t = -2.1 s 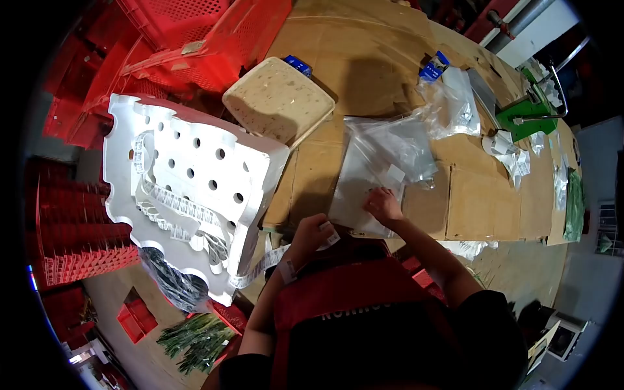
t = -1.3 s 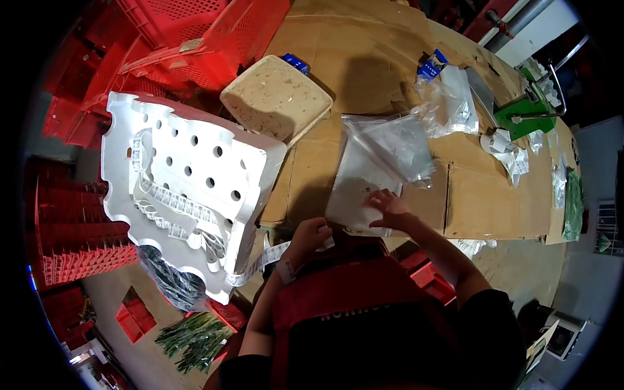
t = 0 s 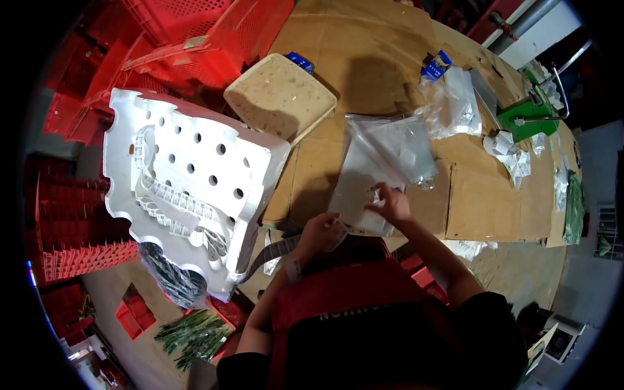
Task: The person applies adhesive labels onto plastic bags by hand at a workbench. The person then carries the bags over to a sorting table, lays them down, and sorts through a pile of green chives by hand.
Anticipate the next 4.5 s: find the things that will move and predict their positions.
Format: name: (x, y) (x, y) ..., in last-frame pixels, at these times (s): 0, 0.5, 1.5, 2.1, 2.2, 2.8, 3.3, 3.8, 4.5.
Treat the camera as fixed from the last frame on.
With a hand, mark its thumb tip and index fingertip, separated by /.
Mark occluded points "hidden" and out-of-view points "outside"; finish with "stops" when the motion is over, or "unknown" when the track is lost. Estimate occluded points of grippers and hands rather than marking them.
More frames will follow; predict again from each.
left hand: (339, 226)/(334, 224) (337, 230)/(333, 228) (354, 234)/(351, 230) (333, 231)/(330, 230) (333, 232)/(329, 232) (334, 232)/(329, 231) (346, 238)/(342, 234) (336, 239)/(331, 240) (335, 236)/(331, 238)
right hand: (371, 202)/(382, 194) (385, 195)/(384, 194) (357, 230)/(360, 228) (368, 200)/(376, 194) (370, 197)/(380, 188) (463, 161)/(458, 161) (366, 208)/(370, 206) (379, 212)/(382, 201) (463, 161)/(460, 161)

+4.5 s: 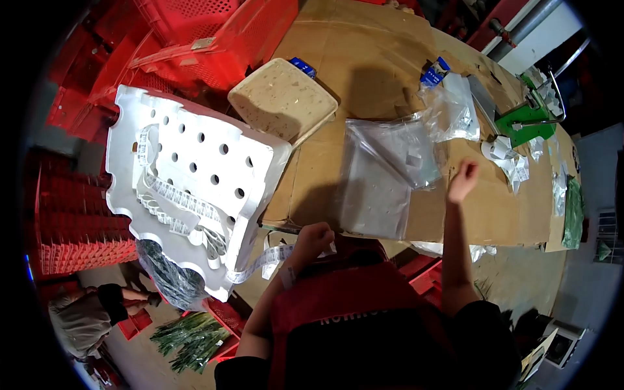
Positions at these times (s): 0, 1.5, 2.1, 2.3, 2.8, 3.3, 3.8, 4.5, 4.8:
small white label: hidden hidden hidden (360, 227) (388, 200) (386, 200) (426, 183) hidden hidden
left hand: (335, 236)/(330, 238) (338, 236)/(332, 236) (362, 238)/(356, 236) (355, 238)/(350, 237) (344, 236)/(340, 236) (345, 238)/(341, 238) (349, 237)/(345, 236) (340, 231)/(336, 230) (335, 227)/(329, 227)
right hand: (461, 164)/(458, 163) (382, 216)/(382, 208) (370, 226)/(370, 221) (369, 220)/(373, 218) (388, 226)/(390, 211) (386, 217)/(386, 210) (417, 183)/(419, 177) (390, 198)/(401, 190) (385, 220)/(389, 211)

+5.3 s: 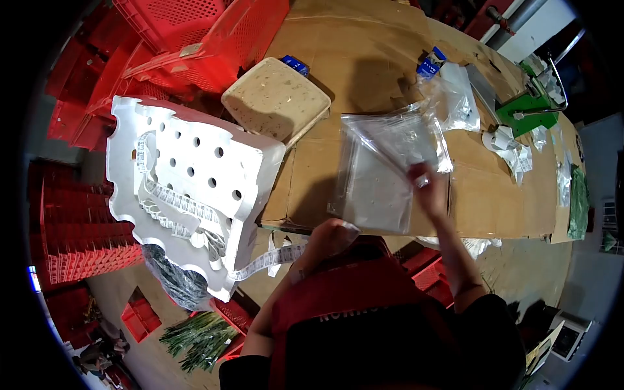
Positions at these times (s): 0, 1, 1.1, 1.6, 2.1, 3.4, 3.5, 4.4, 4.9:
strip of white adhesive labels: (277, 256) (267, 261) (262, 268) (262, 281) (264, 271) (262, 262) (263, 262) (271, 264) (275, 265)
left hand: (349, 232)/(344, 228) (341, 238)/(338, 235) (338, 245)/(335, 241) (330, 264)/(325, 266) (330, 261)/(326, 260) (333, 253)/(328, 250) (333, 254)/(328, 251) unknown
right hand: (418, 182)/(418, 178) (383, 218)/(382, 210) (382, 218)/(381, 211) (384, 179)/(380, 165) (449, 355)/(437, 357) outside outside unknown

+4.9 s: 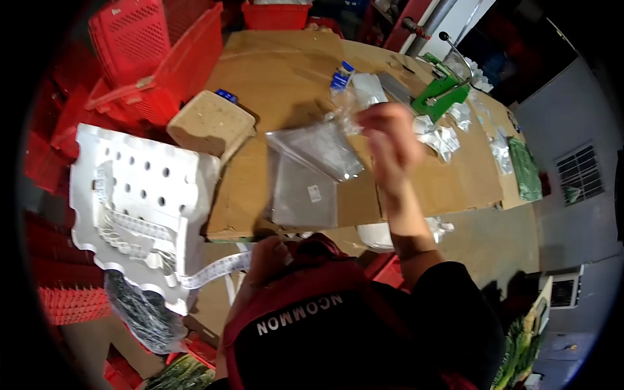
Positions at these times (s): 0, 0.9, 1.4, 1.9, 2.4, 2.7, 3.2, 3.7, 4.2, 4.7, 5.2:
strip of white adhesive labels: (222, 266) (226, 274) (220, 269) (228, 269) (243, 271) (226, 285) (231, 340) (211, 316) (229, 251) (229, 262) (231, 258)
left hand: (284, 249)/(278, 251) (294, 252)/(289, 254) (287, 238)/(283, 237) (297, 230)/(291, 228) (303, 232)/(299, 234) (288, 251)/(283, 252) (348, 363)/(349, 363) (250, 292)/(253, 295) (312, 209)/(308, 201) (299, 217)/(294, 217) (296, 218)/(294, 221)
right hand: (367, 138)/(369, 135) (373, 165)/(368, 167) (293, 241)/(296, 239) (296, 224)/(297, 221) (311, 195)/(309, 181) (323, 215)/(321, 206) (325, 213)/(324, 204) (329, 208)/(329, 204) (368, 151)/(362, 151) (315, 194)/(318, 185) (326, 209)/(323, 201)

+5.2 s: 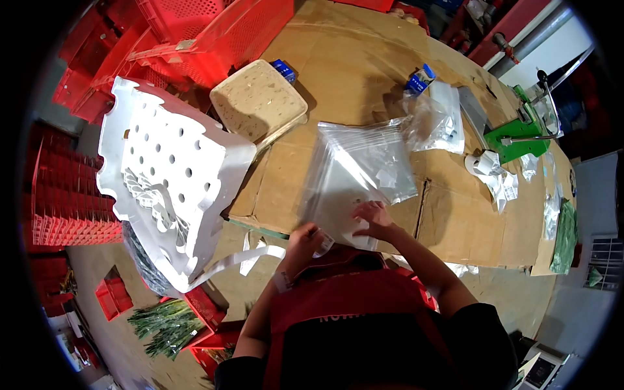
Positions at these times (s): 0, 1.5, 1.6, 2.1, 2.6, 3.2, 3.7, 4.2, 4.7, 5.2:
left hand: (321, 235)/(317, 238) (325, 238)/(318, 240) (324, 239)/(318, 242) (328, 244)/(321, 245) (325, 241)/(321, 241) (331, 241)/(329, 236) (326, 235)/(319, 234) (325, 238)/(321, 240) (326, 239)/(321, 240) (333, 241)/(328, 236)
right hand: (358, 228)/(358, 219) (361, 233)/(359, 222) (361, 236)/(359, 224) (355, 226)/(356, 222) (425, 177)/(426, 173) (347, 220)/(349, 218) (351, 214)/(357, 201) (354, 234)/(354, 225) (375, 209)/(375, 207) (342, 232)/(347, 229)

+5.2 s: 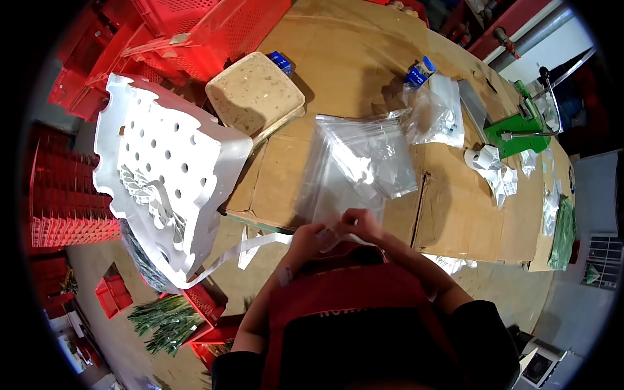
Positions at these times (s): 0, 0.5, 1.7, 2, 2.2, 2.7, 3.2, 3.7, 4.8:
right hand: (341, 226)/(345, 223) (355, 227)/(356, 214) (360, 209)/(368, 193) (358, 216)/(360, 208) (393, 176)/(394, 171) (345, 219)/(346, 215) (347, 213)/(350, 209) (356, 220)/(359, 213) (362, 217)/(363, 212)

